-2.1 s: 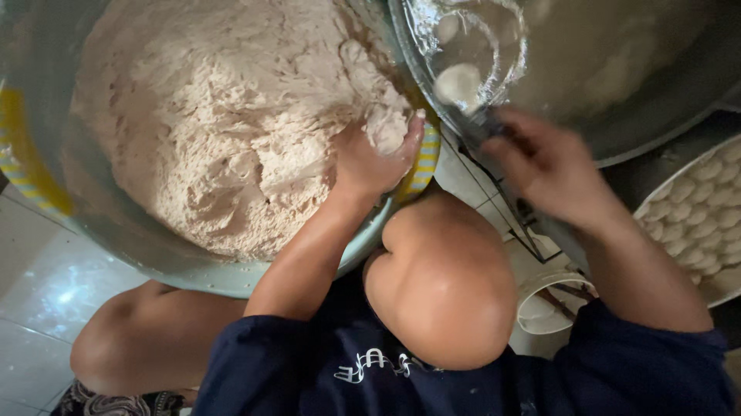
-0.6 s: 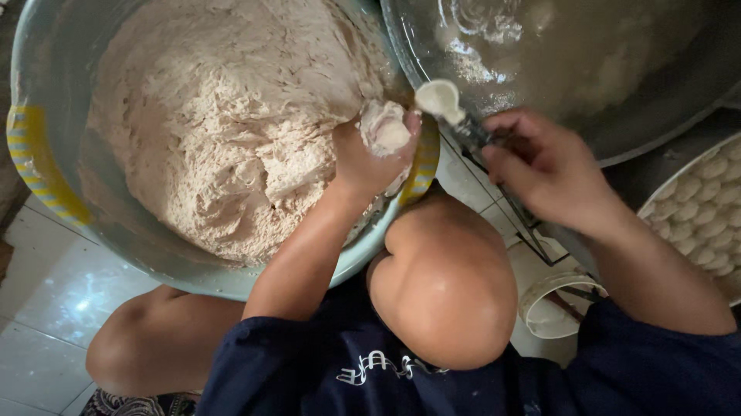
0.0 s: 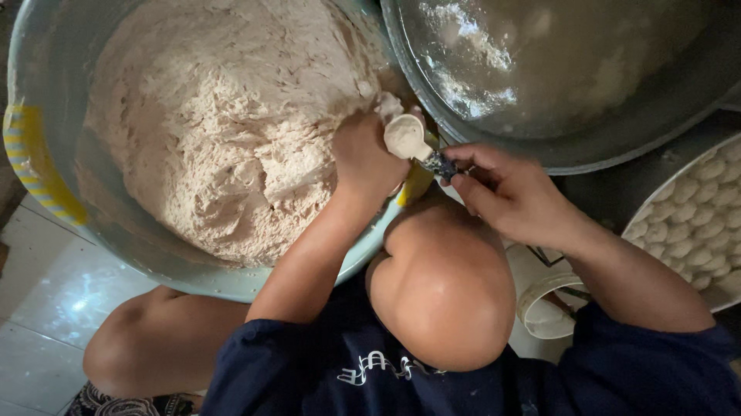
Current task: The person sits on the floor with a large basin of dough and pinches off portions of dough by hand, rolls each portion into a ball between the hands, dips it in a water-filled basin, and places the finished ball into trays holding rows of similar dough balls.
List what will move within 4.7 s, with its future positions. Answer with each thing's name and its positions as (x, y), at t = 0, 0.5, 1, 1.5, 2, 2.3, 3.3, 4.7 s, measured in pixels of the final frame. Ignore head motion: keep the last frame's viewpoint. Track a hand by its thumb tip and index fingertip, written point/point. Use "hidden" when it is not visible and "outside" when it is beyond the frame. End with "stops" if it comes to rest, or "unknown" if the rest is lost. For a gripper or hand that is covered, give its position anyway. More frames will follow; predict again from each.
white scoop with black handle: (432, 159) (493, 90) (431, 158) (499, 65) (434, 153) (468, 74) (452, 124) (433, 140)
left hand: (415, 114)/(396, 124) (412, 116)/(401, 114) (407, 131)/(390, 129) (416, 122)/(408, 119) (411, 132)/(404, 121) (342, 27)/(283, 27) (415, 116)/(398, 108) (408, 123)/(397, 111)
right hand: (459, 184)/(446, 157) (507, 119)/(506, 92) (455, 181)/(442, 152) (513, 97)/(515, 66) (454, 176)/(445, 143) (478, 103)/(472, 77) (471, 152)/(467, 121) (459, 167)/(445, 129)

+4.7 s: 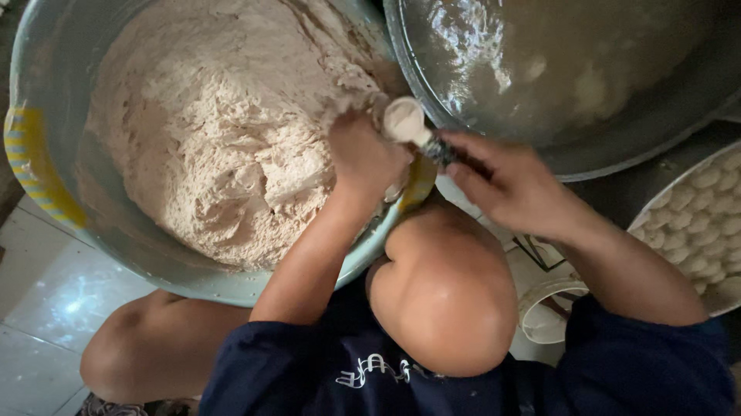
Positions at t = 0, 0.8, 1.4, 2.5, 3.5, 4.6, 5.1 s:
white scoop with black handle: (432, 144) (435, 153) (510, 82) (520, 99) (549, 70) (454, 154) (491, 138)
handful of pale dough: (376, 111) (389, 128) (389, 130) (390, 139) (329, 43) (399, 142) (387, 128)
left hand: (408, 127)/(397, 116) (417, 137)/(406, 125) (421, 133)/(405, 117) (421, 140)/(409, 129) (389, 68)/(355, 58) (424, 148)/(411, 130) (426, 142)/(403, 121)
right hand: (457, 171)/(443, 134) (455, 179)/(445, 139) (516, 115)/(512, 76) (521, 134)/(523, 101) (561, 105)/(568, 68) (474, 182)/(466, 152) (503, 169)/(502, 134)

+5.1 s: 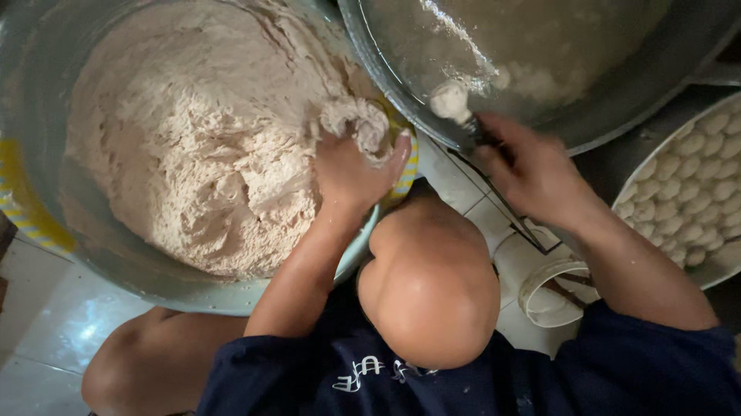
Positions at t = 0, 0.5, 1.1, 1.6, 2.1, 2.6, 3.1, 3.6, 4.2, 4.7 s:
white scoop with black handle: (471, 125) (439, 147) (484, 106) (437, 147) (472, 115) (457, 134) (401, 172) (426, 85) (511, 28) (523, 61)
handful of pale dough: (364, 125) (380, 144) (364, 127) (381, 146) (359, 125) (371, 147) (327, 107) (287, 128) (306, 130) (310, 76)
left hand: (404, 135)/(379, 116) (407, 142)/(390, 130) (405, 141)/(385, 128) (408, 143)/(391, 135) (391, 133)/(377, 132) (395, 138)/(383, 132) (350, 103)/(319, 111) (327, 123)/(298, 148) (359, 140)/(313, 147) (367, 78)/(314, 100)
right hand: (486, 156)/(482, 120) (459, 177)/(450, 142) (495, 137)/(496, 97) (455, 176)/(448, 139) (484, 150)/(480, 114) (475, 161)/(471, 128) (428, 185)/(409, 155) (457, 115)/(449, 72) (522, 63)/(528, 26) (535, 86)/(537, 48)

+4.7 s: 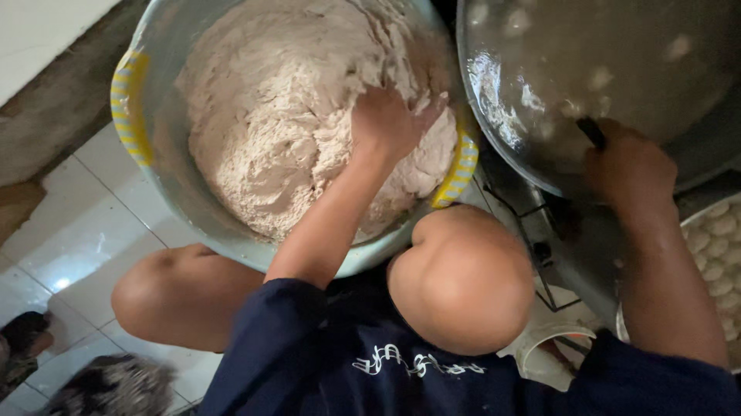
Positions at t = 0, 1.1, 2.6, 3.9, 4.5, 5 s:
white scoop with black handle: (584, 124) (537, 123) (497, 159) (556, 101) (575, 118) (483, 162)
handful of pale dough: (396, 83) (373, 95) (416, 125) (379, 137) (414, 108) (434, 146)
left hand: (446, 97)/(390, 105) (421, 132)/(393, 115) (453, 146)/(432, 123) (413, 175)/(394, 145) (439, 106)/(425, 108) (453, 155)/(447, 138)
right hand: (590, 147)/(599, 116) (537, 149)/(543, 119) (510, 189)/(508, 157) (551, 131)/(563, 101) (572, 154)/(579, 130) (501, 192)/(496, 159)

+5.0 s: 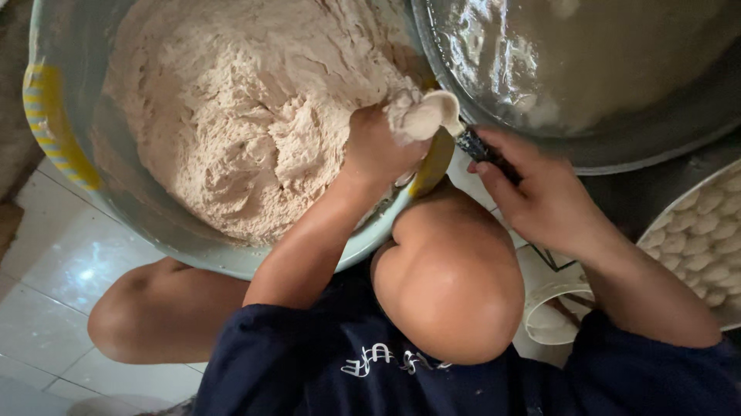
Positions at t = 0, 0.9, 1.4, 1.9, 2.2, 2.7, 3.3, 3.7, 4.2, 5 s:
white scoop with black handle: (463, 135) (472, 126) (482, 129) (609, 38) (494, 123) (450, 154) (574, 64) (581, 60) (475, 130) (545, 78)
handful of pale dough: (410, 118) (407, 120) (396, 74) (398, 100) (404, 124) (407, 116) (377, 71) (367, 59) (394, 122) (390, 105)
left hand: (433, 125)/(423, 108) (433, 116)/(424, 117) (431, 127)/(411, 106) (426, 100)/(420, 97) (434, 113)/(416, 117) (428, 127)/(421, 117) (424, 93)/(361, 73) (391, 66)/(392, 78) (426, 122)/(412, 112) (423, 101)/(406, 90)
right hand: (486, 168)/(478, 130) (493, 161)/(487, 125) (509, 155)/(498, 123) (611, 74)/(621, 47) (522, 158)/(514, 130) (468, 181)/(457, 145) (581, 92)/(590, 51) (591, 96)/(608, 49) (500, 160)/(494, 133) (558, 111)/(565, 75)

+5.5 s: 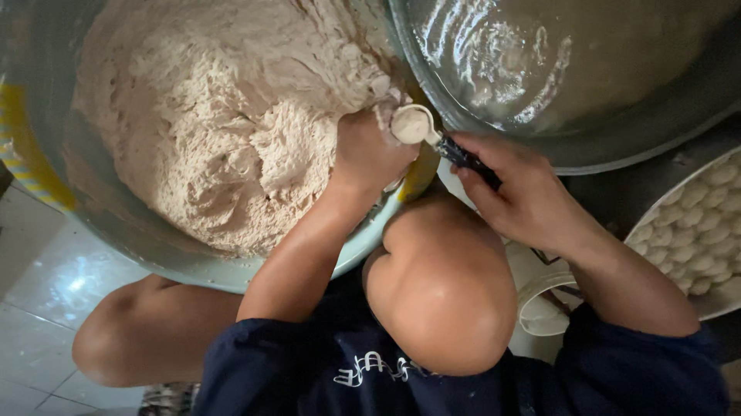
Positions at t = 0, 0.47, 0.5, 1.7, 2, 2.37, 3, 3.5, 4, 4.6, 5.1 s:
white scoop with black handle: (441, 143) (467, 104) (488, 91) (452, 124) (430, 139) (493, 85) (439, 130) (500, 86) (448, 138) (481, 47) outside
handful of pale dough: (389, 116) (297, 93) (303, 107) (381, 118) (381, 104) (374, 96) (393, 113) (383, 108) (390, 129) (342, 127) (358, 59)
left hand: (419, 125)/(409, 112) (352, 108)/(306, 74) (358, 123)/(308, 79) (412, 111)/(398, 104) (406, 117)/(400, 104) (414, 106)/(399, 88) (412, 116)/(405, 111) (425, 118)/(399, 91) (419, 123)/(400, 114) (388, 155)/(347, 167) (400, 54)/(371, 46)
right hand: (465, 173)/(455, 134) (475, 135)/(477, 92) (481, 124)/(488, 77) (473, 159)/(466, 122) (452, 169)/(442, 131) (505, 122)/(505, 82) (458, 162)/(455, 122) (511, 121)/(513, 80) (468, 173)/(463, 129) (488, 74)/(478, 44) outside

